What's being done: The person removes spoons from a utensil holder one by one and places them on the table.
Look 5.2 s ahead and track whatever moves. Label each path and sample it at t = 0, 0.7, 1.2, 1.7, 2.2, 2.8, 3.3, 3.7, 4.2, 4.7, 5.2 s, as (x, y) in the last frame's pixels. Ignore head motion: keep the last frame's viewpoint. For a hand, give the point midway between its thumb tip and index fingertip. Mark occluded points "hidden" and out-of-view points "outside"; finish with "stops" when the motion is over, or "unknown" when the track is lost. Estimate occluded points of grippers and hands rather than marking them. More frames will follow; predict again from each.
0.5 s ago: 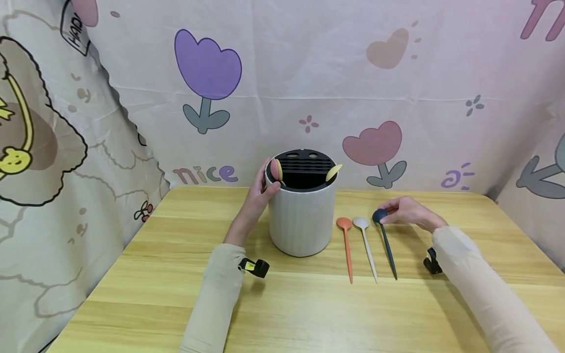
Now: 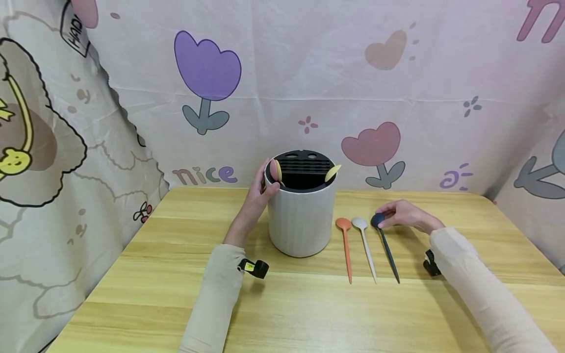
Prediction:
yellow spoon: (332, 173) (332, 173) (332, 173) (332, 173) (332, 173) (324, 173) (314, 174) (313, 176) (322, 165) (330, 150) (351, 143)
right hand: (374, 221) (373, 223) (373, 216) (367, 191) (343, 172) (319, 169) (313, 172) (313, 174) (323, 161) (335, 133) (361, 116)

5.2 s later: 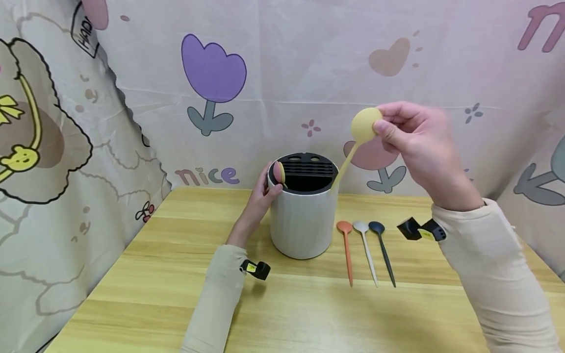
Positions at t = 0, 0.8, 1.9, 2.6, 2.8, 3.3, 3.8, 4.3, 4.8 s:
yellow spoon: (355, 146) (344, 207) (352, 229) (362, 234) (367, 239) (382, 242) (400, 240) (412, 243) (408, 244)
right hand: (365, 120) (344, 181) (347, 203) (353, 210) (357, 214) (369, 218) (387, 217) (397, 221) (392, 224)

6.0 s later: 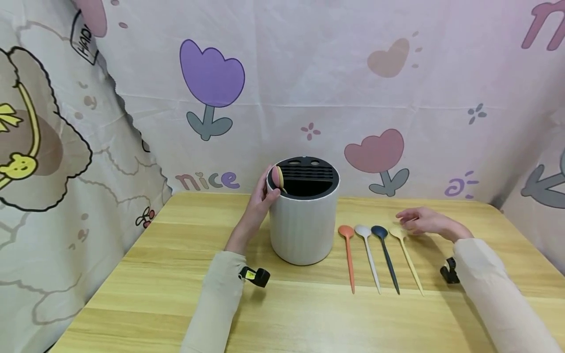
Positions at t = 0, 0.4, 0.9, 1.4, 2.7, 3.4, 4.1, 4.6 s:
yellow spoon: (282, 177) (282, 177) (282, 177) (282, 177) (293, 173) (296, 178) (311, 154) (331, 137)
right hand: (397, 223) (385, 202) (353, 179) (307, 174) (283, 177) (292, 179) (313, 136) (337, 114)

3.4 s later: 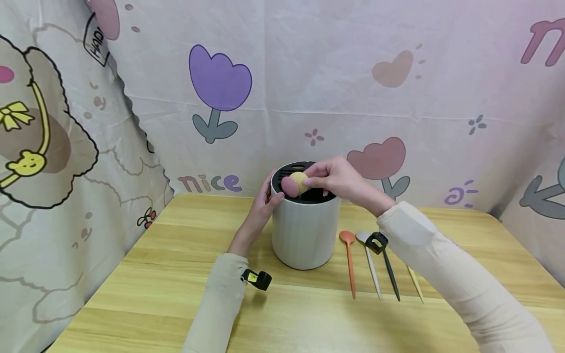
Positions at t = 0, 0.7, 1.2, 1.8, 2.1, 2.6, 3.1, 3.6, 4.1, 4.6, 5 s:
yellow spoon: (300, 181) (317, 158) (338, 142) (323, 210) (328, 228) (332, 236) (339, 241) (358, 243) (385, 241) (400, 247) (418, 253)
right hand: (296, 182) (319, 140) (344, 120) (325, 184) (327, 200) (326, 213) (332, 215) (352, 216) (374, 214) (386, 219) (405, 227)

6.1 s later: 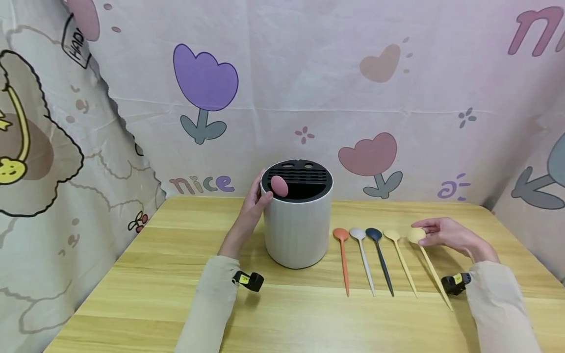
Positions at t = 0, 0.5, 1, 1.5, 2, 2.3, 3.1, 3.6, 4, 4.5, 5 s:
right hand: (413, 237) (412, 238) (411, 238) (409, 235) (409, 229) (414, 225) (381, 193) (344, 207) (320, 198) (285, 187) (275, 185)

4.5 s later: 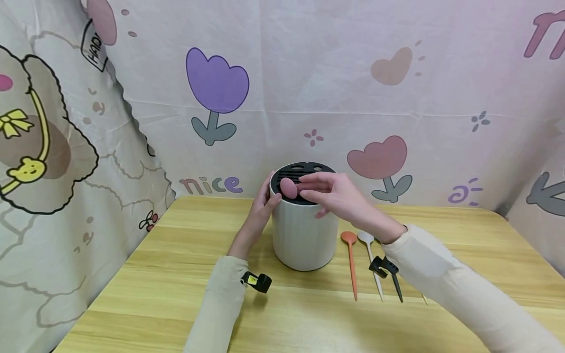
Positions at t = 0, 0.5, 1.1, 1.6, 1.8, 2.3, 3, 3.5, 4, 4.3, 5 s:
pink spoon: (289, 187) (288, 188) (292, 189) (295, 185) (297, 180) (306, 168) (326, 152) (326, 179) (335, 206) (335, 224) (349, 244)
right hand: (295, 189) (285, 186) (290, 192) (292, 185) (295, 178) (306, 157) (331, 133) (327, 152) (331, 182) (333, 198) (342, 217)

